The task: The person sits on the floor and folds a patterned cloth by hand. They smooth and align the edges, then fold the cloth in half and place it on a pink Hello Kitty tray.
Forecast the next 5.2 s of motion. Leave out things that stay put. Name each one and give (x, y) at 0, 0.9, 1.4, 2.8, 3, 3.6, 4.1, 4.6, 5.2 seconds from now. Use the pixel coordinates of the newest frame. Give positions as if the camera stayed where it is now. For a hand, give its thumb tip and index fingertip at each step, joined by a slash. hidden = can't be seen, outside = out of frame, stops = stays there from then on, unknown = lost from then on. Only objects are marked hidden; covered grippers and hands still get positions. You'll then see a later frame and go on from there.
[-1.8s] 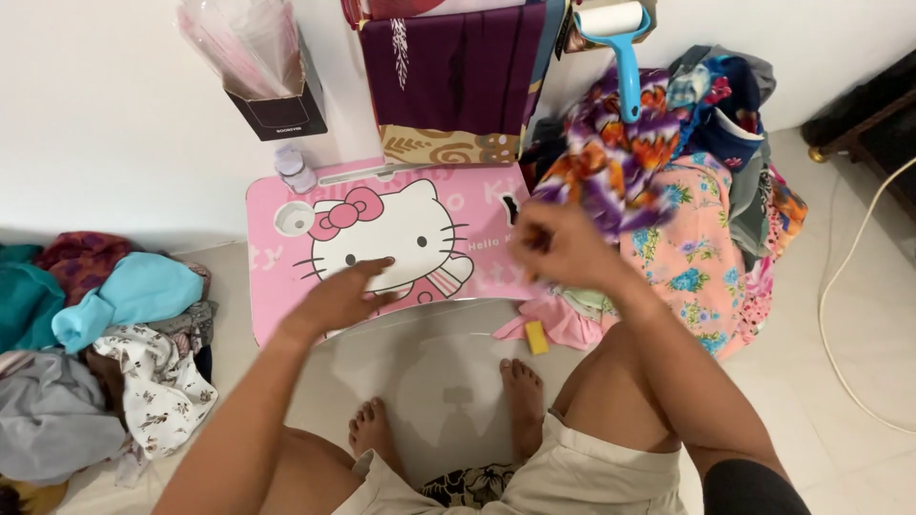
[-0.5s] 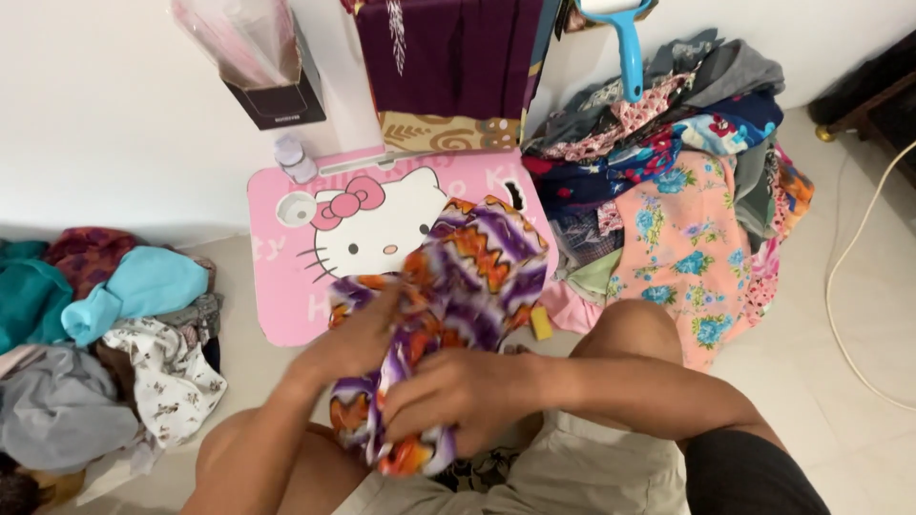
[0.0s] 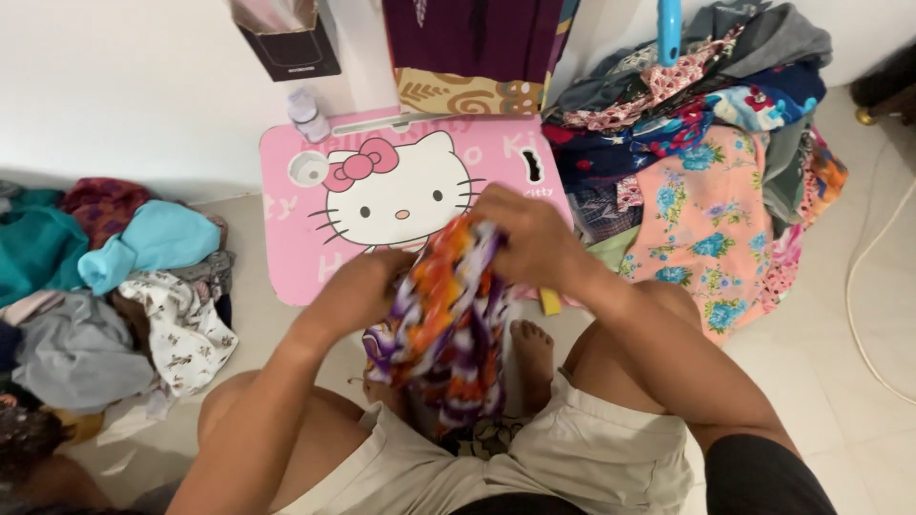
purple and orange patterned cloth: (444, 318) (440, 294) (432, 298) (410, 266) (403, 267) (405, 264) (452, 277) (492, 262) (449, 301)
left hand: (394, 290)/(424, 267) (402, 251)/(406, 216) (393, 217)/(405, 208) (249, 178)/(261, 186) (238, 182)/(249, 190) (236, 184)/(248, 188) (357, 276)/(343, 291) (450, 334)/(443, 347) (402, 230)/(410, 231)
right hand: (483, 249)/(468, 235) (487, 203)/(492, 190) (475, 214)/(469, 209) (532, 184)/(535, 167) (536, 174)/(536, 154) (541, 160)/(545, 130) (615, 90)/(630, 90) (632, 105)/(642, 91) (510, 194)/(506, 167)

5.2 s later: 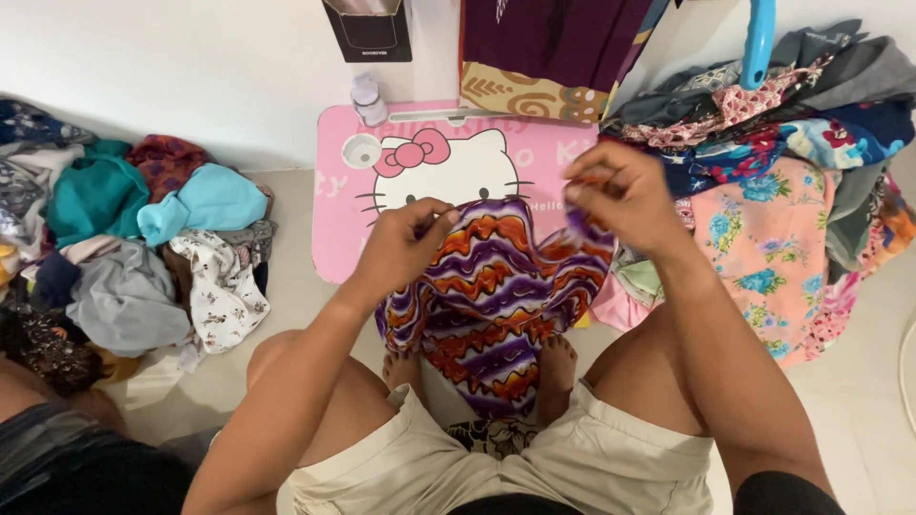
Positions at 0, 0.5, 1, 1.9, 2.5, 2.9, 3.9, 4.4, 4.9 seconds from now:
purple and orange patterned cloth: (490, 298) (486, 296) (503, 250) (478, 286) (492, 257) (480, 295) (478, 312) stops
left hand: (452, 221)/(459, 223) (465, 253)/(465, 247) (394, 194)/(386, 206) (399, 240)/(403, 227) (381, 217)/(393, 196) (446, 220)/(453, 205) (459, 219)/(468, 205) (458, 218)/(464, 206) (476, 221)/(462, 196)
right hand: (567, 199)/(566, 171) (559, 178)/(555, 164) (662, 128)/(666, 115) (551, 205)/(545, 189) (587, 154)/(597, 131) (513, 200)/(515, 180) (480, 220)/(479, 209) (477, 223)/(477, 208) (487, 228)/(472, 188)

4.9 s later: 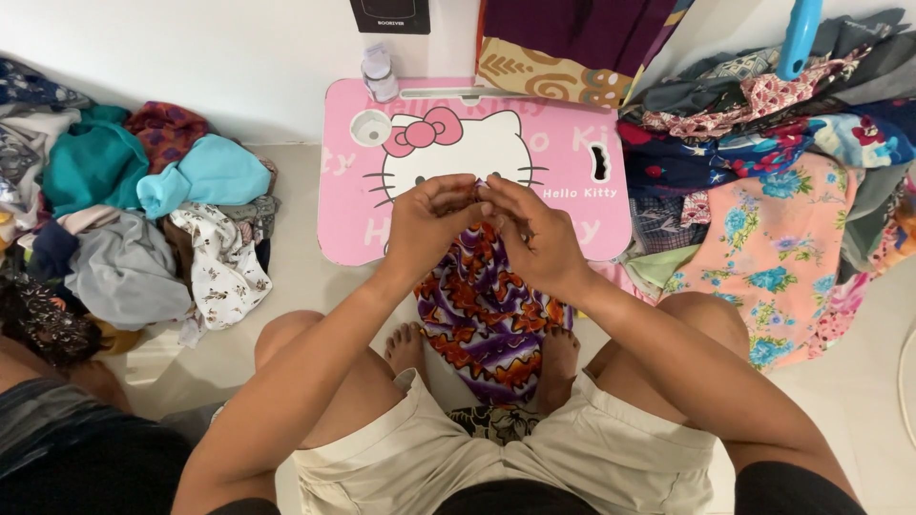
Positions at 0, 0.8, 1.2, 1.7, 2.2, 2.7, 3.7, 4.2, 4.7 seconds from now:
purple and orange patterned cloth: (487, 306) (487, 298) (485, 301) (480, 306) (478, 302) (480, 303) (439, 251) (482, 236) (493, 240)
left hand: (490, 208)/(476, 181) (467, 215)/(474, 193) (468, 211)/(473, 189) (447, 199)/(447, 185) (443, 194)/(441, 180) (454, 201)/(450, 185) (226, 153)/(199, 159) (311, 151)/(304, 145) (350, 165)/(340, 145)
right hand: (501, 216)/(489, 173) (491, 234)/(494, 217) (486, 227)/(487, 220) (473, 260)/(465, 254) (488, 231)/(478, 224) (474, 249)/(471, 232) (584, 258)/(591, 245) (714, 147)/(720, 159) (708, 123)/(719, 120)

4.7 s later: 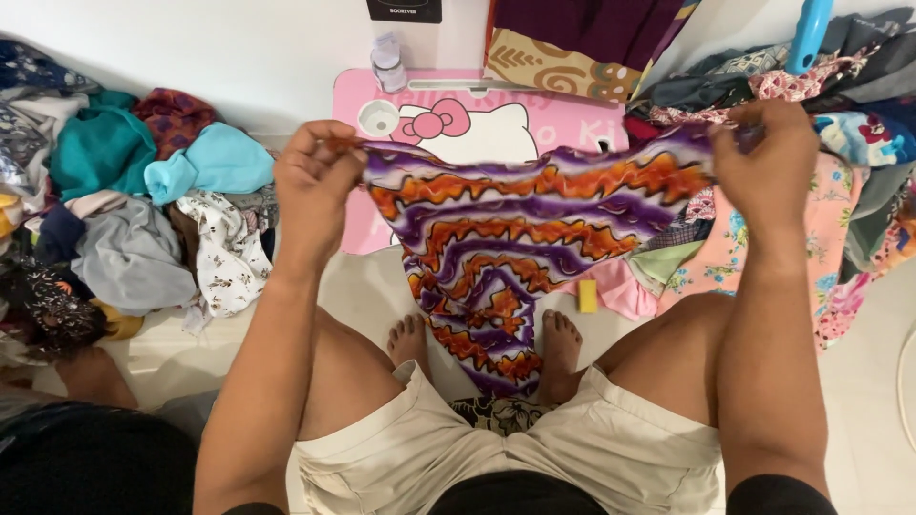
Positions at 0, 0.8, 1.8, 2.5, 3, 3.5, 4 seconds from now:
purple and orange patterned cloth: (501, 236) (483, 303) (495, 292) (528, 243) (536, 244) (527, 237) (540, 216)
left hand: (361, 158)/(352, 137) (488, 218)/(490, 187) (498, 221)/(493, 174) (509, 221)/(507, 201) (527, 230)/(521, 217) (492, 212)/(497, 213) (463, 193)/(467, 200)
right hand: (718, 124)/(729, 121) (501, 240)/(509, 206) (516, 197)/(516, 168) (588, 59)/(615, 38) (615, 39)/(645, 27) (614, 50)/(644, 38) (765, 18)/outside

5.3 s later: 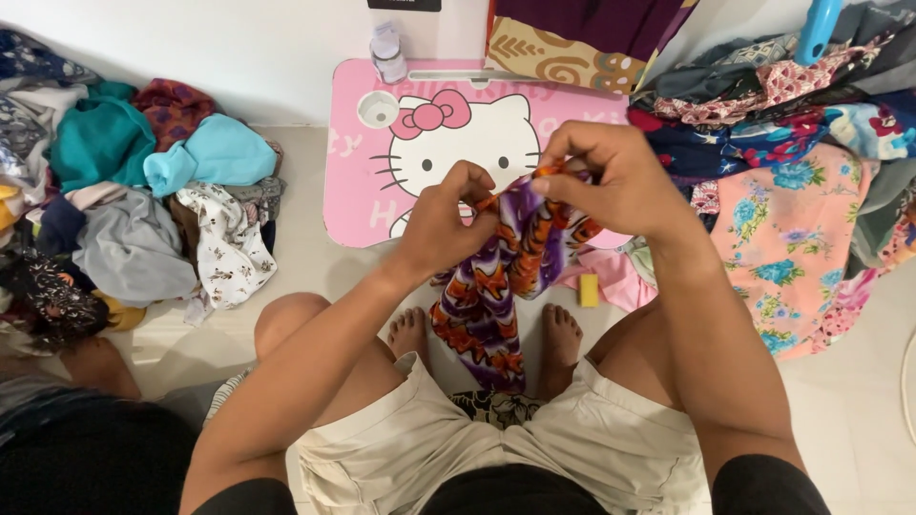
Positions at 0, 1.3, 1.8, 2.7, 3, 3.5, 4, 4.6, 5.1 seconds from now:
purple and orange patterned cloth: (501, 269) (552, 232) (524, 290) (504, 287) (507, 290) (531, 244) (569, 215) (560, 217) (558, 222)
left hand: (486, 218)/(488, 189) (481, 198)/(493, 199) (564, 233)/(533, 213) (512, 200)/(502, 204) (520, 206)/(514, 206) (501, 209)/(513, 203) (462, 194)/(470, 196) (457, 204)/(461, 199) (461, 199)/(468, 187)
right hand: (539, 185)/(541, 169) (672, 87)/(697, 108) (562, 145)/(596, 164) (510, 186)/(535, 195) (502, 189)/(530, 197) (616, 114)/(652, 142) (704, 80)/(745, 117) stops

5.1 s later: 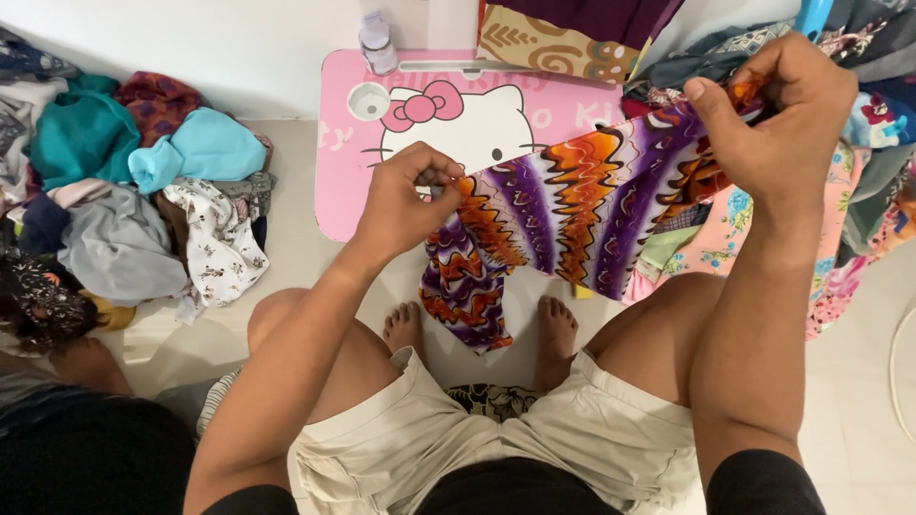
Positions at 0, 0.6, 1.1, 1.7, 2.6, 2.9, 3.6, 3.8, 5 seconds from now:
purple and orange patterned cloth: (551, 212) (552, 211) (541, 220) (483, 268) (539, 222) (545, 222) (553, 218) (551, 222) (493, 263)
left hand: (453, 190)/(460, 178) (458, 189)/(454, 185) (470, 186)/(483, 187) (494, 217)/(495, 206) (473, 217)/(466, 198) (470, 203)/(463, 199) (473, 211)/(473, 205) (476, 212)/(470, 209) (481, 215)/(483, 204)
right hand: (694, 72)/(739, 101) (708, 66)/(754, 83) (612, 114)/(624, 92) (493, 202)/(504, 200) (587, 172)/(599, 177) (602, 160)/(617, 164) (604, 141)/(612, 144) (606, 138)/(616, 142) (503, 215)/(508, 214)

